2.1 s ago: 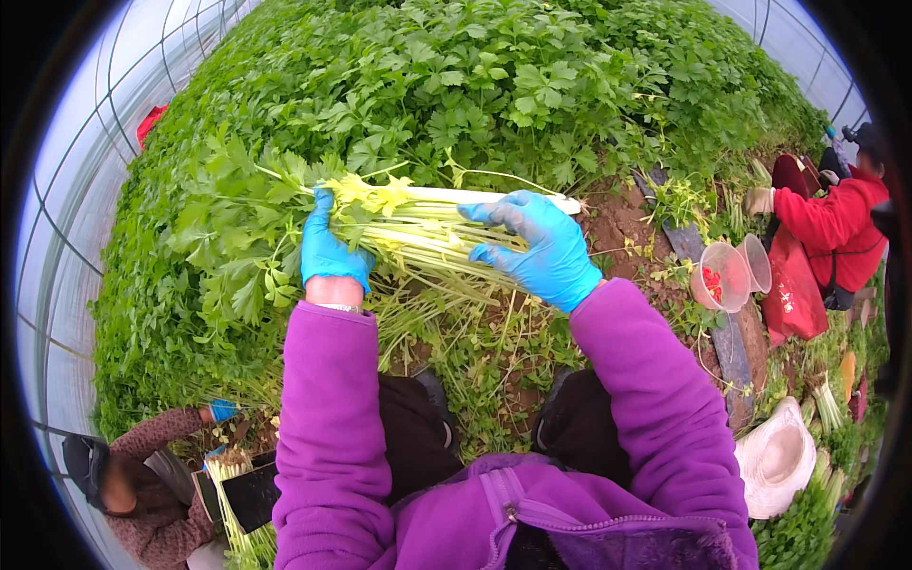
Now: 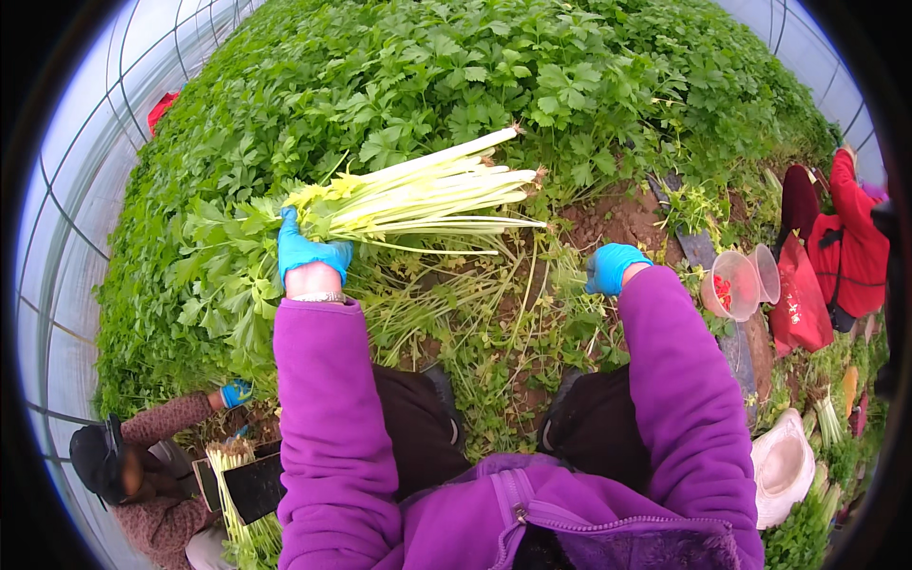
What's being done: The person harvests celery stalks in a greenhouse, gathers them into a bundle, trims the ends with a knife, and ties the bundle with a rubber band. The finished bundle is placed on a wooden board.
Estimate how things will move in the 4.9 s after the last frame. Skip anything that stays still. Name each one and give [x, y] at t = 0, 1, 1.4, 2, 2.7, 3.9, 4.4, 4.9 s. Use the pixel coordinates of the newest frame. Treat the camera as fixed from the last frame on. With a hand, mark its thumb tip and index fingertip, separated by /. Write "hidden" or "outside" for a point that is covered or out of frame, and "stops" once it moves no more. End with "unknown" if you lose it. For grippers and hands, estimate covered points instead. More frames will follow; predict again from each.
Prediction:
celery bunch: [363, 211] [381, 213] [394, 210] [393, 211] [388, 217] [521, 258] [562, 220] [543, 239]
left hand: [291, 204]/[312, 189] [307, 185]/[331, 178] [313, 178]/[340, 171] [317, 178]/[343, 170] unknown
right hand: [580, 277]/[586, 268] [560, 207]/[560, 222] [541, 218]/[548, 216] [571, 212]/[571, 212] [537, 213]/[538, 216] [555, 177]/[515, 179] [547, 219]/[532, 190] [535, 257]/[517, 237]

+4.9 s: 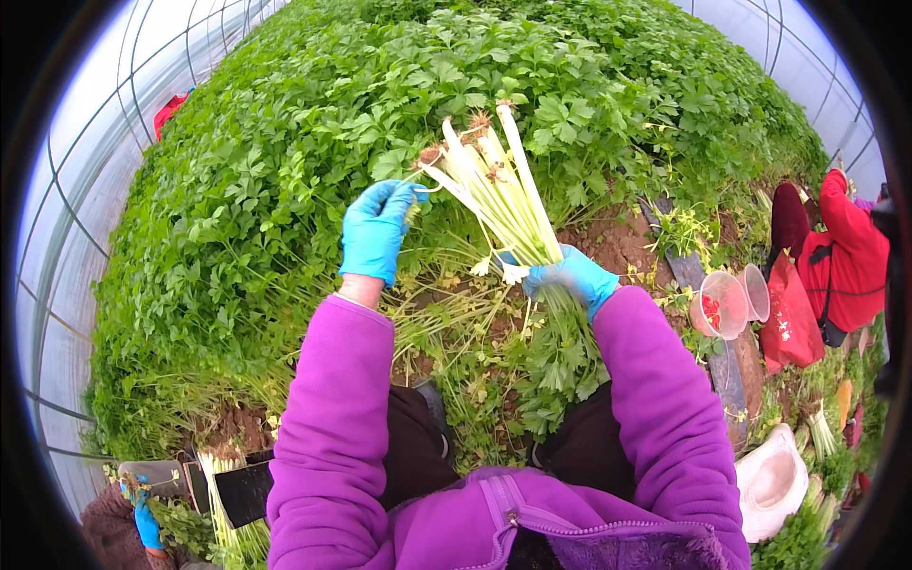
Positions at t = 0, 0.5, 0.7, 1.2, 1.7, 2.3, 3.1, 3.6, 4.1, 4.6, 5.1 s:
celery bunch: [534, 259] [539, 271] [535, 271] [530, 279] [533, 281] [533, 287] [531, 262] [479, 277] [468, 284] [475, 289] [496, 312]
left hand: [406, 188]/[408, 186] [335, 197]/[317, 200] [425, 210]/[420, 208] [409, 210]/[396, 218] [420, 216]/[407, 191] [468, 255]/[462, 245] [327, 184]/[327, 200] [414, 198]/[457, 173] [432, 200]/[446, 181] [448, 209]/[467, 200] [521, 276]/[533, 259]
right hand: [526, 277]/[509, 258] [532, 292]/[519, 275] [525, 293]/[515, 274] [529, 304]/[521, 287] [525, 306]/[518, 293] [526, 310]/[515, 296] [522, 277]/[511, 258] [495, 286]/[460, 293] [491, 266]/[473, 240] [550, 191]/[553, 185] [511, 225]/[512, 225]

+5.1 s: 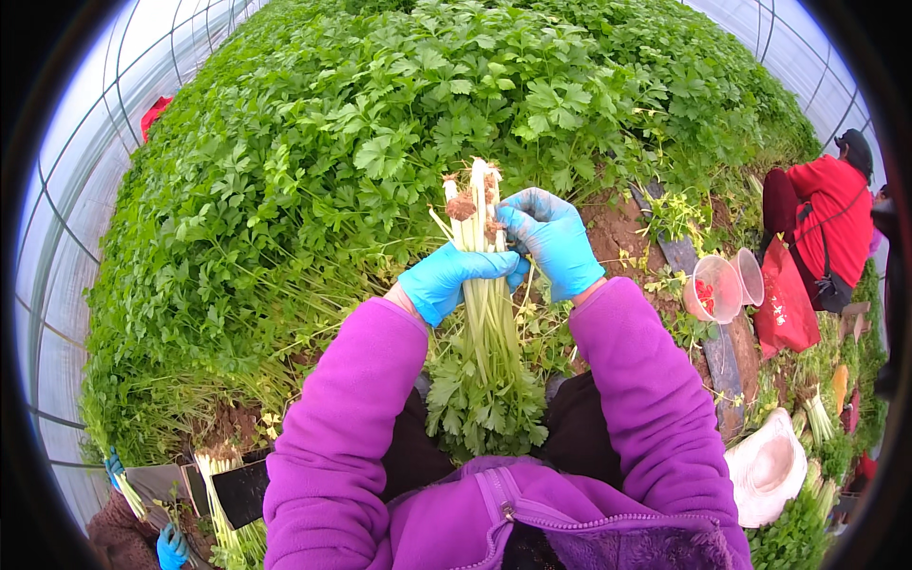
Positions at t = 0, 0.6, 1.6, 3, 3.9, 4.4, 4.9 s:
celery bunch: [486, 299] [472, 316] [477, 273] [484, 300] [482, 311] [480, 302] [481, 302]
left hand: [510, 262]/[522, 244] [487, 248]/[502, 235] [460, 206]/[471, 185] [516, 271]/[512, 241] [502, 243]/[520, 234] [508, 240]/[507, 225] [517, 265]/[513, 232]
right hand: [499, 210]/[500, 210] [510, 212]/[503, 158] [473, 240]/[493, 220] [499, 231]/[505, 218] [535, 201]/[524, 171] [514, 221]/[522, 211] [516, 201]/[525, 202]

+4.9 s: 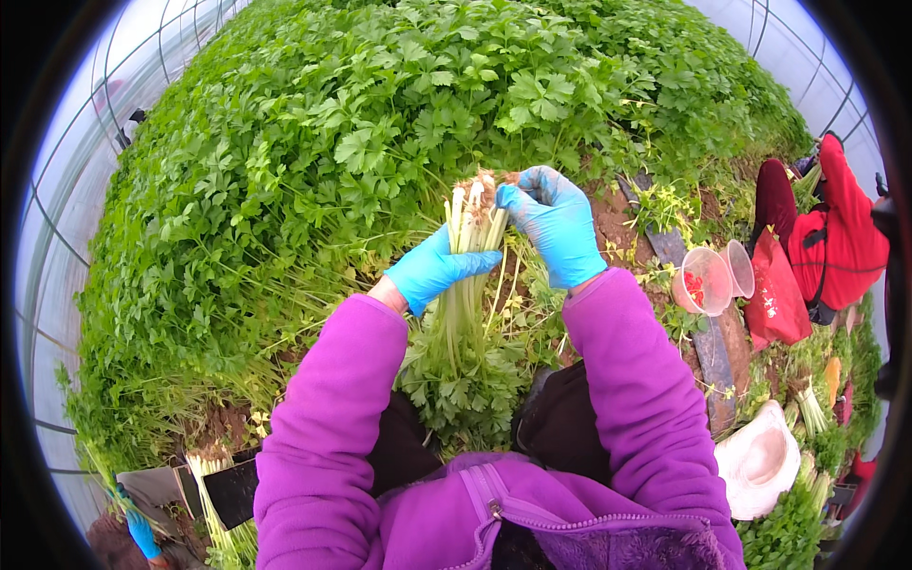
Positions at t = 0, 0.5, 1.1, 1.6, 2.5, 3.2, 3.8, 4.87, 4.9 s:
celery bunch: [463, 296] [473, 310] [462, 277] [449, 278] [452, 265] [469, 305] [454, 285] [406, 232] [401, 226]
thin celery stalk: hidden hidden hidden hidden hidden [504, 213] [514, 236] hidden hidden
left hand: [499, 258]/[495, 225] [506, 267]/[508, 235] [451, 179]/[456, 160] [411, 176]/[434, 166] [415, 179]/[416, 180] [478, 224]/[483, 214] [413, 182]/[435, 178] [312, 172]/[316, 152] [297, 171]/[304, 150]
right hand: [497, 193]/[507, 194] [506, 178]/[506, 129] [434, 261]/[429, 245] [454, 235]/[456, 215] [446, 244]/[452, 238] [548, 167]/[537, 162] [534, 181]/[526, 191] [505, 239]/[498, 219] [508, 232]/[500, 214]

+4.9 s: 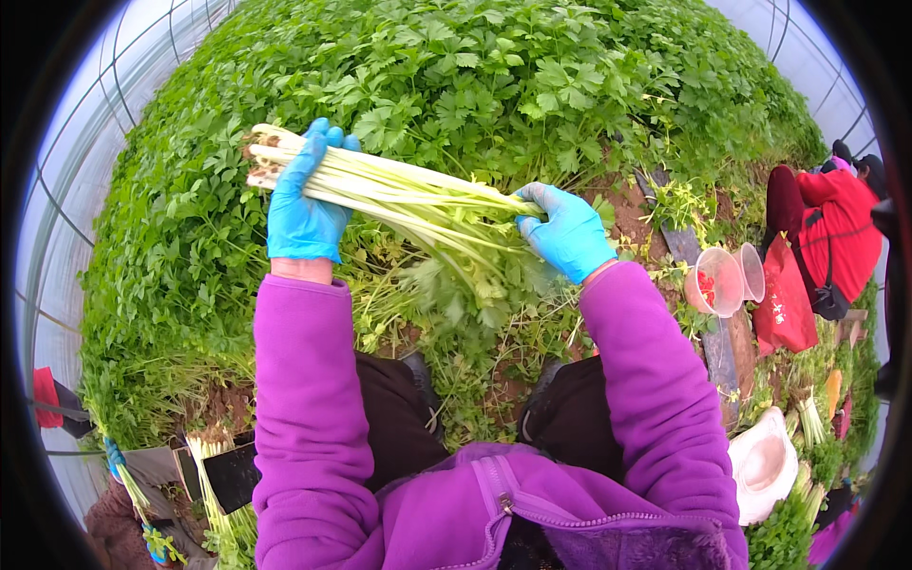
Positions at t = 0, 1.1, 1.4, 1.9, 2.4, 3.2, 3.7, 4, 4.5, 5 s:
celery bunch: [420, 208] [407, 221] [420, 225] [409, 217] [438, 222] [470, 249] [476, 294] [478, 300] [497, 270] [482, 260]
left hand: [313, 146]/[321, 126] [311, 154]/[310, 135] [337, 151]/[338, 128] [314, 149]/[314, 131] [370, 143]/[368, 127] [469, 180]/[475, 159] [520, 258]/[528, 244] [524, 269]/[527, 249] [538, 285]/[490, 236] [498, 269]/[480, 239]
right hand: [528, 220]/[521, 201] [463, 256]/[466, 230] [479, 270]/[481, 236] [517, 241]/[520, 218] [477, 236]/[484, 221] [443, 257]/[435, 248] [580, 133]/[556, 97] [517, 192]/[500, 142] [527, 158]/[541, 161] [662, 123]/[649, 99]

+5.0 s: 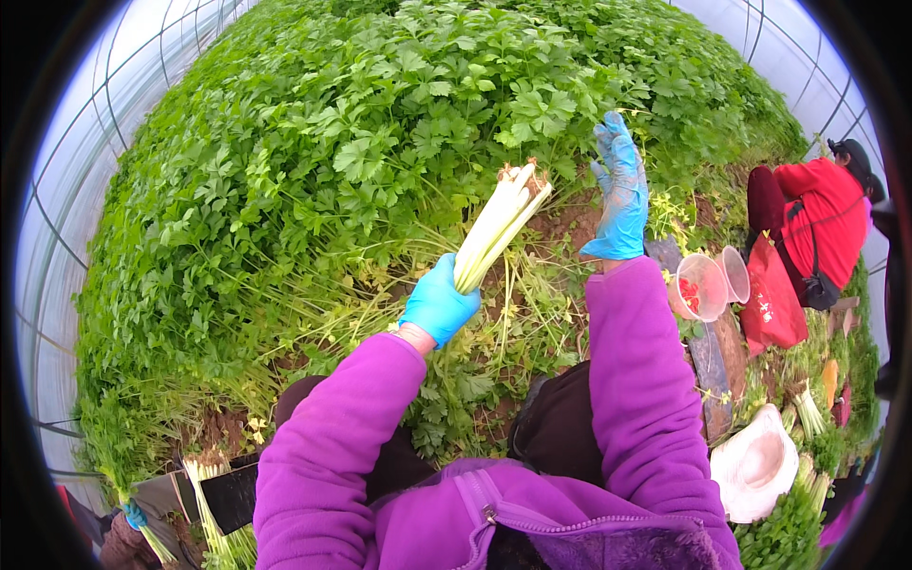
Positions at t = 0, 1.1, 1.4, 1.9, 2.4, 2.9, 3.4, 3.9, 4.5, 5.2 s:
thin celery stalk: hidden hidden hidden hidden hidden hidden hidden hidden [580, 197] [446, 214]
left hand: [478, 290]/[460, 262] [479, 288]/[465, 270] [484, 295]/[467, 271] [489, 295]/[486, 274] [497, 302]/[496, 279] [492, 283]/[490, 265] [494, 307]/[496, 275] [477, 283]/[485, 261] [486, 296]/[496, 283] [494, 297]/[472, 269]
right hand: [627, 137]/[615, 114] [558, 167]/[566, 140] [516, 186]/[530, 161] [562, 165]/[559, 164] [583, 170]/[580, 184] [510, 187]/[514, 204] [514, 182]/[506, 187] [496, 252]/[497, 258] [590, 178]/[570, 185] [519, 185]/[504, 180]

